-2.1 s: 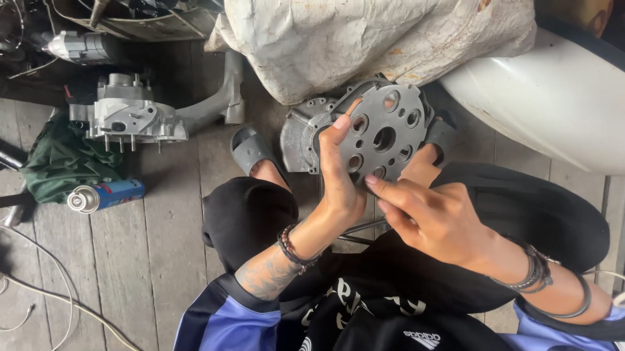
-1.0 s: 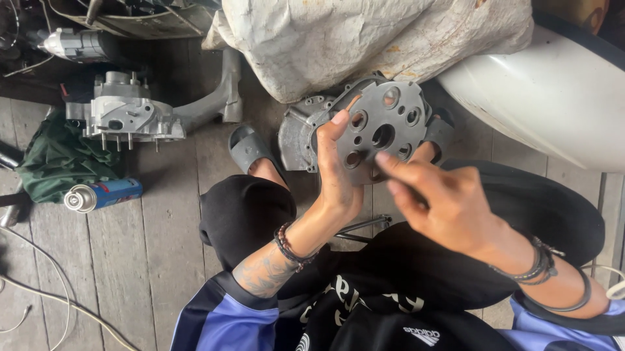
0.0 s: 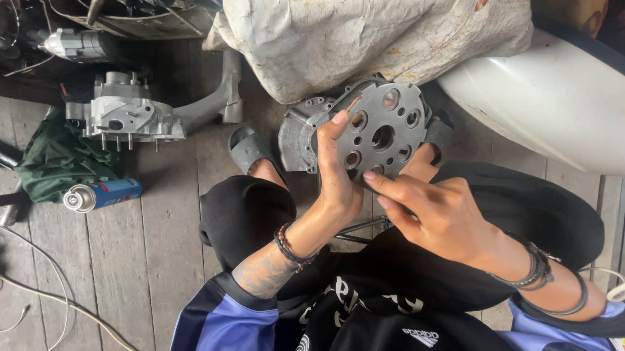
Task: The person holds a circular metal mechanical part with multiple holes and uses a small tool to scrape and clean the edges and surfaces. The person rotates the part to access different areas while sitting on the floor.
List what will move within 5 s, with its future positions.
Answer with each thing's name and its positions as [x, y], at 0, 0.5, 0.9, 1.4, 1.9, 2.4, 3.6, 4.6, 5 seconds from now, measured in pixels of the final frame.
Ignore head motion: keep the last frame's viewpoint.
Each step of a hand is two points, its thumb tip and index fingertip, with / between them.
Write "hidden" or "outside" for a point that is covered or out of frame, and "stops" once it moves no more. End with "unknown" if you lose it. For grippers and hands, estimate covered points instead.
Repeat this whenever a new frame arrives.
dark flat metal file: [406, 210] [412, 197] [404, 206] [412, 195] [407, 204] [413, 184] [407, 211] [404, 211] [409, 206]
right hand: [385, 195]/[374, 179] [390, 184]/[382, 165] [385, 193]/[373, 177] [393, 183]/[383, 164] [386, 192]/[376, 174] [398, 177]/[390, 156] [387, 196]/[373, 179] [388, 194]/[371, 179] [389, 193]/[376, 176]

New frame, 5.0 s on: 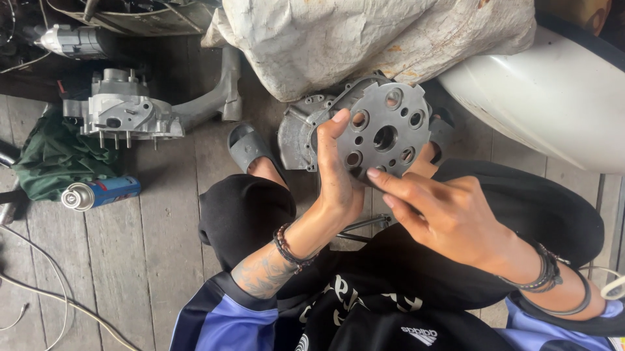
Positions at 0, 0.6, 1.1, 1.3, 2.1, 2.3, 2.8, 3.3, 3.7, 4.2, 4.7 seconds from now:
dark flat metal file: [410, 207] [410, 206] [413, 188] [414, 198] [414, 199] [415, 195] [413, 200] [414, 198] [414, 201] [412, 199] [415, 195]
right hand: [389, 194]/[376, 176] [390, 193]/[378, 176] [402, 180]/[392, 160] [397, 185]/[387, 166] [399, 186]/[386, 168] [399, 183]/[389, 165] [395, 188]/[384, 168] [397, 185]/[386, 168] [394, 189]/[383, 170] [394, 188]/[382, 168] [399, 183]/[389, 164]

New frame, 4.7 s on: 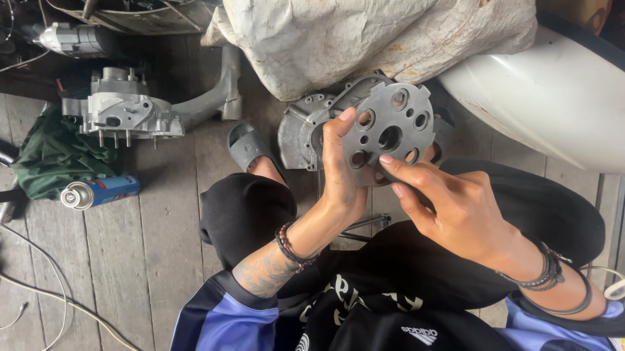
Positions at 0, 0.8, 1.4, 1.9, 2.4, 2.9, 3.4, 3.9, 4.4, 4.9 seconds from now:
dark flat metal file: [417, 194] [417, 187] [416, 198] [414, 201] [409, 209] [413, 203] [412, 206] [414, 201] [408, 210] [409, 208]
right hand: [401, 182]/[391, 162] [404, 179]/[396, 160] [398, 186]/[388, 167] [395, 189]/[384, 170] [390, 195]/[376, 178] [396, 191]/[383, 172] [393, 193]/[382, 174] [397, 189]/[384, 170] [391, 195]/[377, 178] [391, 195]/[377, 176]

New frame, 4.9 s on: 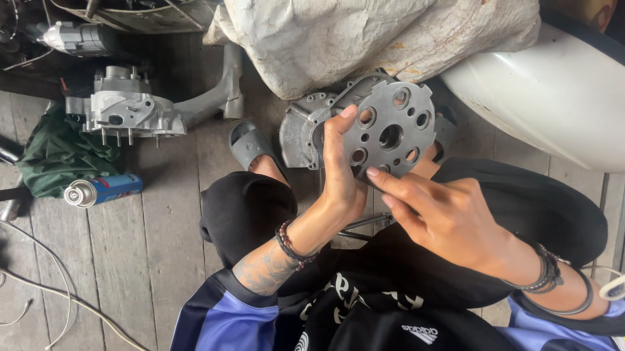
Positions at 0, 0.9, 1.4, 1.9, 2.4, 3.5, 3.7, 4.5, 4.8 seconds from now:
round metal plate with holes: [391, 135] [390, 135] [389, 135] [391, 135] [391, 135] [308, 158] [335, 142] [407, 126] [414, 127]
dark flat metal file: [408, 207] [408, 208] [408, 207] [414, 197] [410, 204] [317, 190] [333, 178] [398, 176] [411, 169]
left hand: [349, 110]/[376, 114] [348, 110]/[374, 117] [347, 110]/[376, 116] [349, 112]/[389, 120] [349, 111]/[378, 117] [260, 156]/[281, 136] [287, 133]/[305, 137] [362, 99]/[379, 111] [369, 103]/[384, 118]
right hand: [390, 193]/[377, 174] [390, 194]/[376, 175] [392, 192]/[376, 175] [397, 186]/[387, 168] [392, 191]/[379, 172] [334, 199]/[310, 175] [353, 193]/[328, 160] [403, 187]/[394, 146] [409, 180]/[399, 137]

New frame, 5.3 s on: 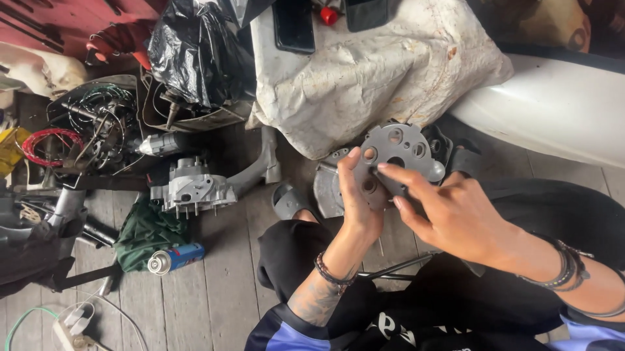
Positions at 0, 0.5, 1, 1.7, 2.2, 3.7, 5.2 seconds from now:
round metal plate with holes: [393, 162] [391, 175] [394, 160] [390, 165] [389, 170] [387, 173] [397, 185]
dark flat metal file: [402, 192] [416, 194] [402, 194] [407, 196] [420, 183] [424, 181] [434, 180]
left hand: [356, 153]/[370, 161] [363, 157]/[377, 162] [359, 151]/[371, 163] [353, 149]/[371, 151] [361, 151]/[388, 154] [357, 146]/[380, 147] [389, 163]/[408, 177]
right hand: [399, 197]/[384, 168] [401, 191]/[391, 160] [398, 198]/[387, 167] [403, 196]/[382, 172] [409, 182]/[399, 147] [416, 182]/[399, 153] [428, 175]/[416, 146]

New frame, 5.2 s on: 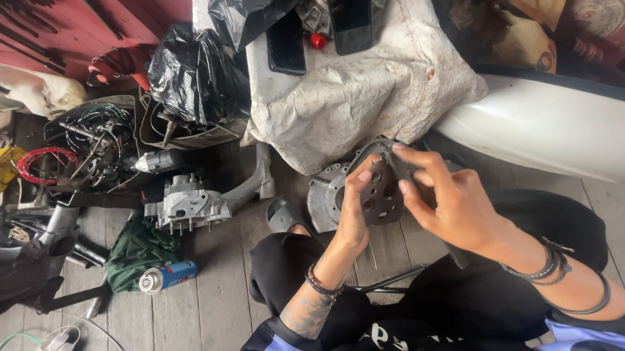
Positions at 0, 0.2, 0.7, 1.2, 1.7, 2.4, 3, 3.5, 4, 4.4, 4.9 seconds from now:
dark flat metal file: [414, 187] [411, 188] [407, 195] [410, 189] [415, 184] [408, 191] [407, 192] [407, 192] [409, 189] [404, 196] [403, 195]
left hand: [372, 172]/[391, 185] [370, 170]/[389, 183] [367, 170]/[386, 181] [368, 169]/[389, 181] [371, 169]/[390, 183] [367, 170]/[389, 182] [367, 168]/[385, 178] [366, 169]/[385, 181] [366, 165]/[388, 177] stops
right hand: [408, 182]/[396, 156] [406, 186]/[391, 161] [402, 191]/[384, 167] [405, 187]/[391, 160] [409, 180]/[396, 156] [403, 187]/[388, 163] [401, 189]/[388, 166] [400, 191]/[387, 164] [404, 186]/[391, 159] [399, 192]/[386, 168] [398, 192]/[385, 169]

